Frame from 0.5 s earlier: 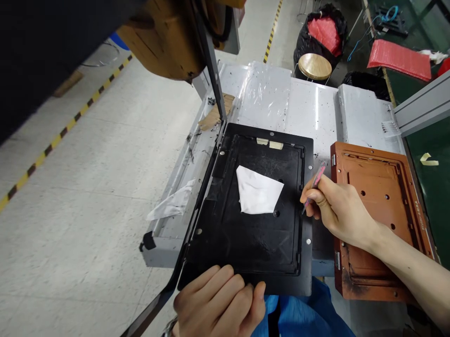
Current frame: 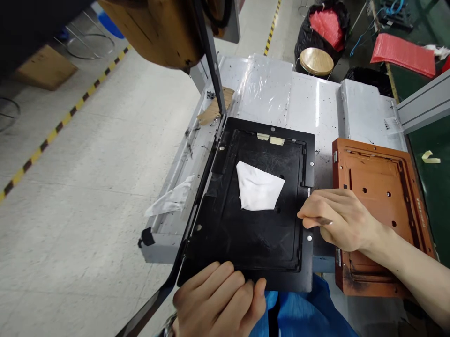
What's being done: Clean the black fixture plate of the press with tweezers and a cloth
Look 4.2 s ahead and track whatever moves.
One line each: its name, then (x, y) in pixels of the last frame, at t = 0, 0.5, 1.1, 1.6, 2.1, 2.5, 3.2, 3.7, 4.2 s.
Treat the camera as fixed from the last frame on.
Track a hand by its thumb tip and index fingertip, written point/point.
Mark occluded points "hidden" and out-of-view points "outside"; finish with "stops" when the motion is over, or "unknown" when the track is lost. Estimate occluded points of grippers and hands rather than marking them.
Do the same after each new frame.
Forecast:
pink-handled metal tweezers: (319, 220) (324, 247) (322, 247) (320, 252) (322, 234) (326, 228) (324, 223) (328, 219) (332, 234)
right hand: (304, 215)/(307, 226) (304, 227)/(306, 239) (303, 232)/(305, 244) (301, 237)/(302, 243) (304, 224)/(307, 232) (311, 216)/(309, 228) (310, 218)/(308, 229) (314, 215)/(312, 227) (317, 220)/(310, 237)

